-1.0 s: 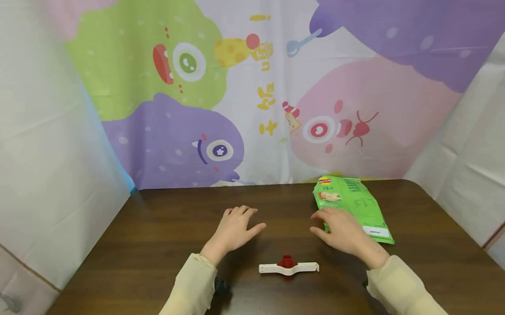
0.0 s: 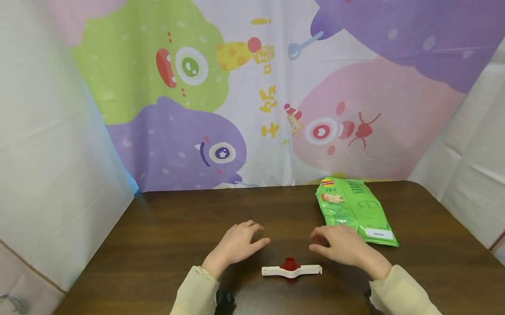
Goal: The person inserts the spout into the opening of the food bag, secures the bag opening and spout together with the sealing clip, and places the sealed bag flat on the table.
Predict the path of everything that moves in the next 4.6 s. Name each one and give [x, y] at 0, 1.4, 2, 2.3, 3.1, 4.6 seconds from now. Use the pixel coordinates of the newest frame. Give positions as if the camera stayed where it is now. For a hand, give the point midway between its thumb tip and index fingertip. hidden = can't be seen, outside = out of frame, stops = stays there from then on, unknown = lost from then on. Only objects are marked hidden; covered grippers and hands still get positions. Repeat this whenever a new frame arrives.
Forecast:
white plastic sealing clip: [292, 272] [291, 272] [291, 273] [291, 271] [290, 265] [283, 229]
red plastic spout: [290, 264] [290, 264] [290, 264] [290, 263] [289, 258] [281, 223]
left hand: [264, 230] [277, 248] [275, 264] [273, 265] [274, 260] [269, 228]
right hand: [305, 240] [310, 262] [306, 262] [307, 262] [307, 258] [298, 220]

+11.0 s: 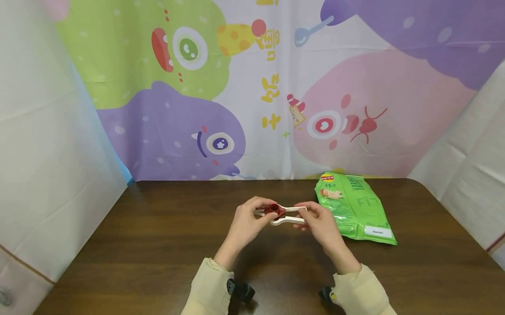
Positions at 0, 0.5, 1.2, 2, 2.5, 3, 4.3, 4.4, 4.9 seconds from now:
white plastic sealing clip: [281, 218] [281, 219] [278, 229] [275, 234] [273, 238] [272, 245] stops
right hand: [292, 205] [293, 205] [289, 212] [287, 218] [286, 224] [286, 232] [306, 209] [310, 205] [325, 193]

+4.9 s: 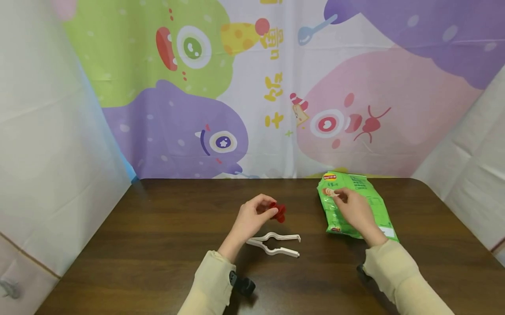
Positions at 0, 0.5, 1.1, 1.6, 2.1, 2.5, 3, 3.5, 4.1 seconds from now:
right hand: [328, 192] [345, 184] [362, 188] [366, 195] unknown

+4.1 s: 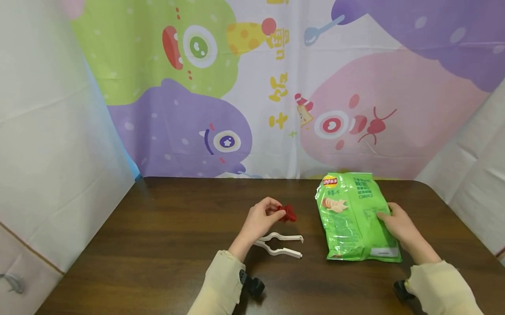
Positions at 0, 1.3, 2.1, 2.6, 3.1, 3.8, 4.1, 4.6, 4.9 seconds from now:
red plastic spout: [288, 213] [293, 208] [298, 208] [300, 204] [304, 204] [306, 207] [307, 208] stops
green chip bag: [355, 216] [353, 226] [352, 235] [351, 238] stops
left hand: [279, 207] [286, 201] [288, 200] [291, 197] [296, 197] [299, 200] [300, 199] [303, 203] [306, 204]
right hand: [371, 205] [368, 205] [367, 212] stops

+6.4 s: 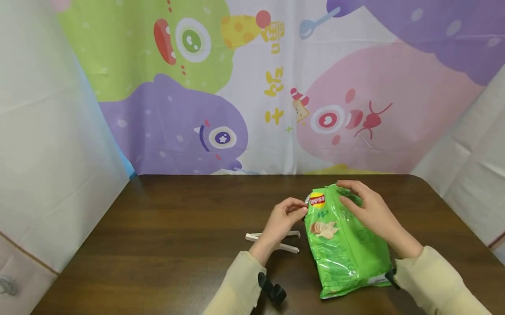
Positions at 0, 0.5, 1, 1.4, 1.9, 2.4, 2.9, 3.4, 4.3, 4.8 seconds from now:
left hand: [302, 205] [305, 206] [306, 206] [308, 207] [308, 206] [308, 208] [306, 206] [294, 210] [275, 227] [267, 228]
right hand: [332, 189] [312, 189] [308, 201] [311, 203] stops

